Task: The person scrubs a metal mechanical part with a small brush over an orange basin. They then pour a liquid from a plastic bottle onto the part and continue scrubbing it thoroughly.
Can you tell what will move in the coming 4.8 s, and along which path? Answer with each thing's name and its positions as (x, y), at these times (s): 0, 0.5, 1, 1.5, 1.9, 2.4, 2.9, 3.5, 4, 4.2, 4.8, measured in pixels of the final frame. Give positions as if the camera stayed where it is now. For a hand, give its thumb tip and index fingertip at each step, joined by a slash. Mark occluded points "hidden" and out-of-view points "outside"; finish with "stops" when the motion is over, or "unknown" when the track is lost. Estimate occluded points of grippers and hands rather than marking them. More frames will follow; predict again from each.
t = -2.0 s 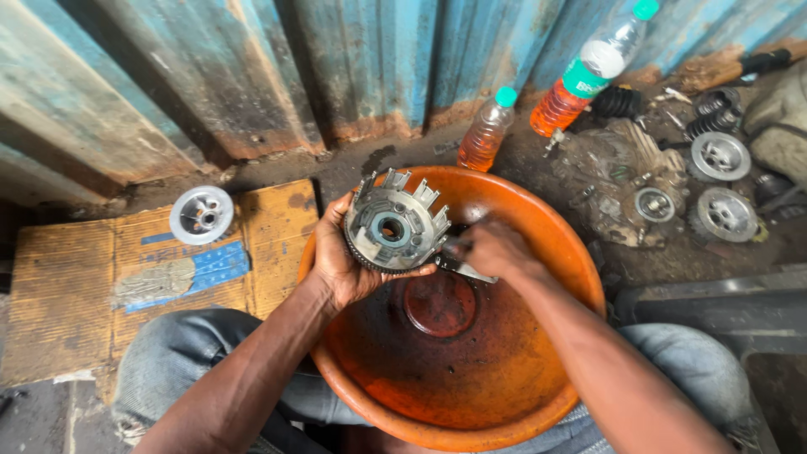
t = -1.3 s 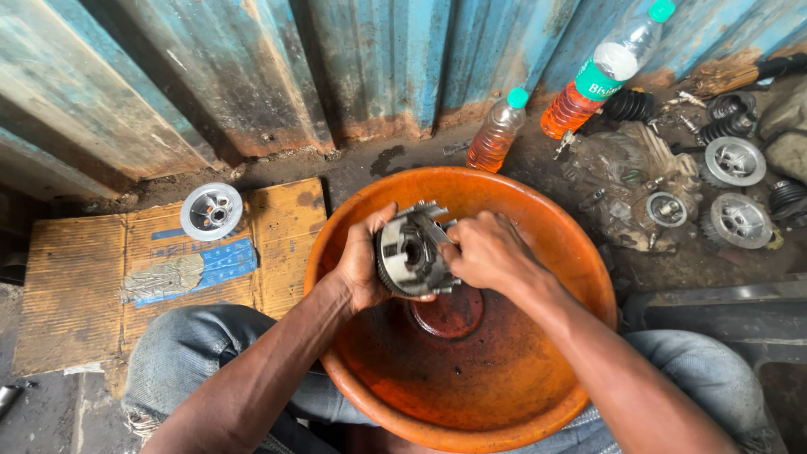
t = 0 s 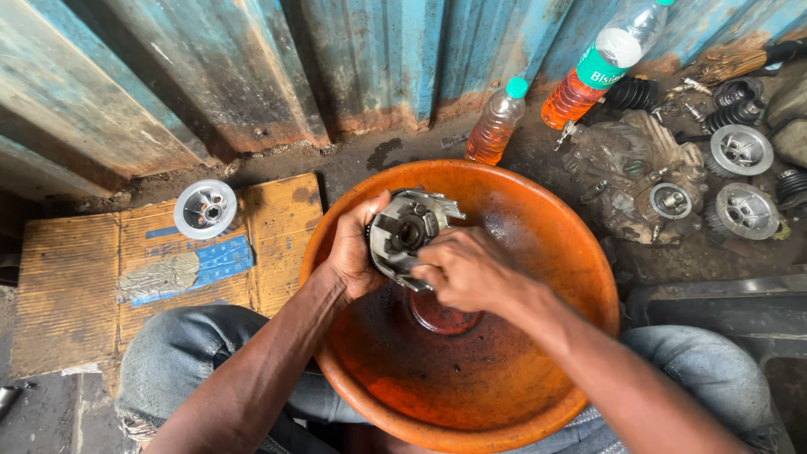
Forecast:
small pale scrubbing brush: hidden (416, 263) (417, 266) (418, 262) (406, 265) (478, 221) (451, 225) (409, 232) (387, 246) (384, 249) (404, 232)
left hand: (380, 188)/(421, 204) (390, 198)/(420, 211) (398, 207)/(422, 219) (386, 196)/(421, 210) (376, 195)/(415, 208) (359, 194)/(401, 195) (370, 205)/(407, 213) (361, 177)/(412, 191) (372, 191)/(404, 202) (365, 193)/(397, 202) (385, 210)/(417, 215)
right hand: (426, 262)/(435, 275) (439, 263)/(443, 271) (433, 268)/(441, 276) (431, 268)/(433, 265) (419, 265)/(420, 264) (485, 225)/(493, 222) (480, 241)/(477, 238) (417, 243)/(425, 254) (397, 255)/(405, 261) (397, 258)/(403, 262) (400, 241)/(408, 256)

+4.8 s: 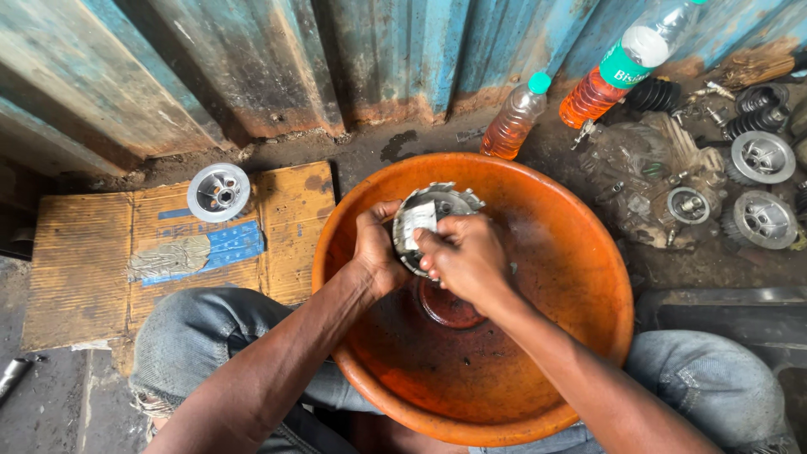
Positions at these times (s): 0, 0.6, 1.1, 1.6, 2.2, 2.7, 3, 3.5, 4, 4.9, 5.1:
metal clutch basket with gear ring: (435, 227) (437, 223) (437, 231) (436, 229) (428, 248) (430, 250) (433, 252) (419, 239) (417, 237) (425, 235) (427, 242)
small pale scrubbing brush: (419, 223) (415, 227) (434, 213) (431, 213) (446, 212) (467, 210) (478, 209) (495, 207) (471, 222) (456, 227) (453, 227)
left hand: (398, 200)/(432, 207) (402, 187)/(437, 204) (412, 191)/(438, 220) (413, 190)/(440, 215) (411, 196)/(443, 222) (419, 197)/(440, 219) (428, 201)/(439, 232) (401, 187)/(406, 216) (396, 192)/(412, 219) (411, 195)/(405, 205) (420, 206)/(410, 206)
right hand: (415, 232)/(421, 247) (412, 241)/(425, 246) (420, 222)/(418, 232) (414, 225)/(417, 242) (464, 230)/(464, 234) (460, 243)/(464, 246) (464, 244)/(465, 247) (498, 223)/(511, 221) (489, 230)/(483, 228) (466, 243)/(470, 250) (454, 246)/(454, 251)

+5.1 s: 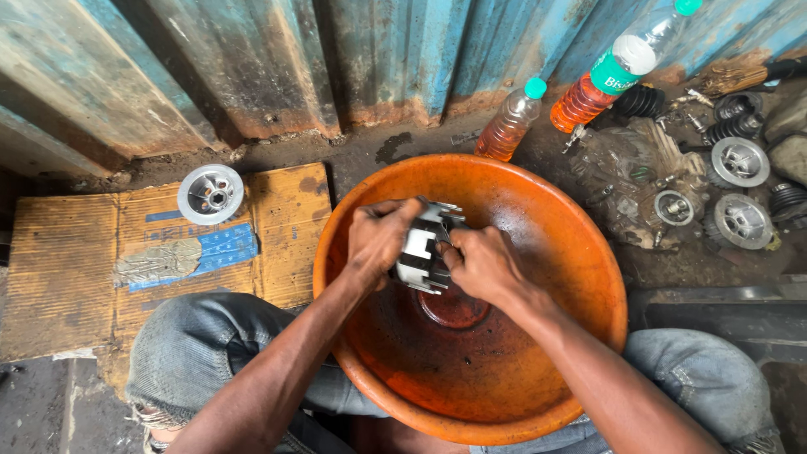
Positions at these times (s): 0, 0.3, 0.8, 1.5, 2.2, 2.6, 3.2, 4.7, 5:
left hand: (420, 211)/(408, 210) (407, 196)/(417, 217) (409, 187)/(426, 212) (418, 193)/(427, 216) (419, 192)/(422, 219) (420, 193)/(422, 219) (411, 193)/(420, 217) (440, 203)/(422, 204) (451, 205)/(426, 199)
right hand: (452, 249)/(452, 254) (453, 240)/(457, 250) (447, 242)/(442, 243) (421, 265)/(432, 273) (476, 256)/(459, 251) (458, 264)/(455, 266) (420, 254)/(428, 265) (445, 262)/(456, 268) (441, 273)/(450, 274)

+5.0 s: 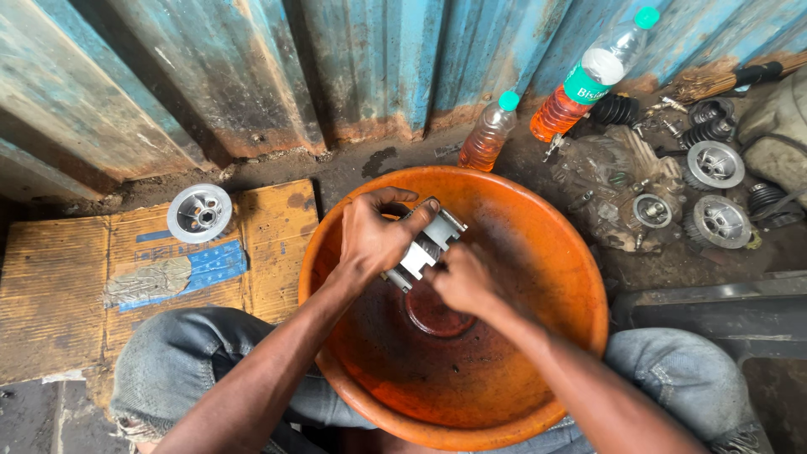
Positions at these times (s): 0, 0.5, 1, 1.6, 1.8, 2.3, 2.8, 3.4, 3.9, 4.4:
metal clutch basket with gear ring: (422, 243) (446, 244) (449, 259) (437, 255) (436, 258) (441, 283) (452, 289) (447, 285) (449, 292) (449, 292)
small unlabeled plastic bottle with green cap: (488, 134) (488, 134) (488, 134) (462, 99) (464, 102) (531, 166) (543, 200) (563, 193) (583, 184) (614, 192)
left hand: (435, 208)/(412, 203) (457, 248)/(434, 216) (466, 259)/(452, 232) (480, 279)/(462, 251) (480, 286)/(462, 264) (470, 278)/(453, 234) (490, 264)/(482, 217) (439, 267)/(443, 236) (459, 244)/(462, 247) (435, 199)/(457, 233)
right hand: (430, 275)/(440, 276) (475, 272)/(487, 275) (547, 129)/(520, 154) (494, 91)/(458, 109) (479, 96)/(457, 109) (541, 162)/(530, 161) (519, 163)/(527, 165) (521, 175)/(538, 148) (539, 159)/(566, 127) (537, 173)/(566, 147)

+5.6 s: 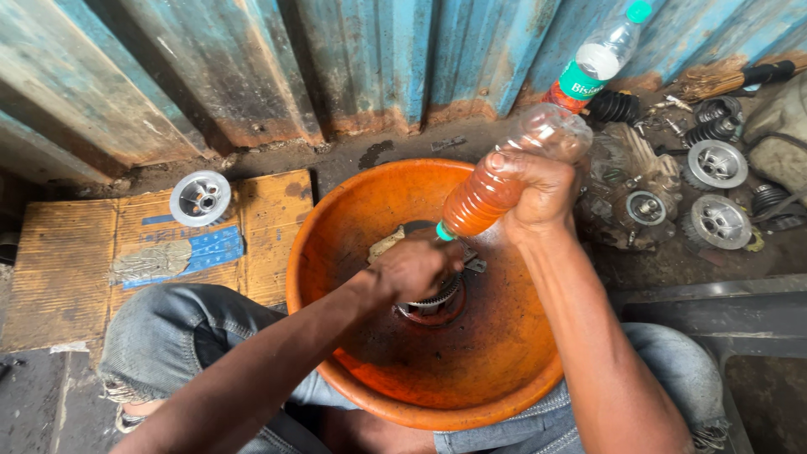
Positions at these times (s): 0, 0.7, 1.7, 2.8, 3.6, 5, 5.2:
small unlabeled plastic bottle with green cap: (514, 173) (504, 169) (502, 176) (505, 198) (518, 216) (501, 221) (504, 222)
left hand: (446, 267)/(452, 253) (457, 295)/(465, 257) (446, 241)/(440, 244) (447, 230)/(455, 244) (389, 224)/(386, 219) (436, 279)/(430, 236) (433, 284)/(429, 240)
right hand: (501, 154)/(527, 129) (483, 156)/(506, 134) (489, 159)/(514, 139) (512, 164)/(528, 135) (536, 176)/(573, 161) (507, 180)/(529, 178) (512, 180)/(532, 175)

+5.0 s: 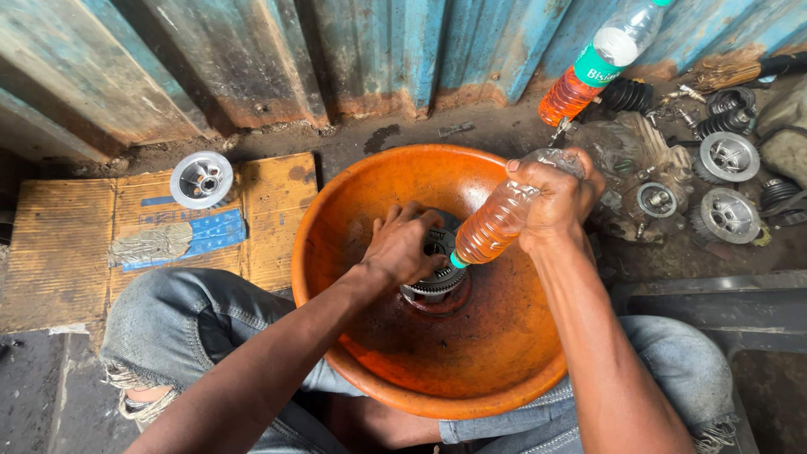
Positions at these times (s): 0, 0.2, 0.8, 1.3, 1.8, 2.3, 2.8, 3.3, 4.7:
small unlabeled plastic bottle with green cap: (514, 209) (517, 210) (515, 211) (486, 213) (494, 222) (480, 224) (460, 218) (454, 207) (501, 187)
left hand: (443, 268)/(437, 223) (440, 273)/(436, 228) (418, 284)/(421, 215) (457, 281)/(455, 218) (453, 281)/(471, 243) (395, 247)/(398, 219) (382, 247)/(390, 220) (391, 254)/(392, 230) (377, 246)/(415, 215)
right hand: (522, 166)/(545, 165) (528, 166)/(549, 161) (526, 163)/(552, 159) (486, 167)/(514, 170) (498, 204)/(504, 177) (488, 195)/(506, 193) (466, 194)/(481, 185) (462, 180)/(471, 174) (517, 165)/(527, 160)

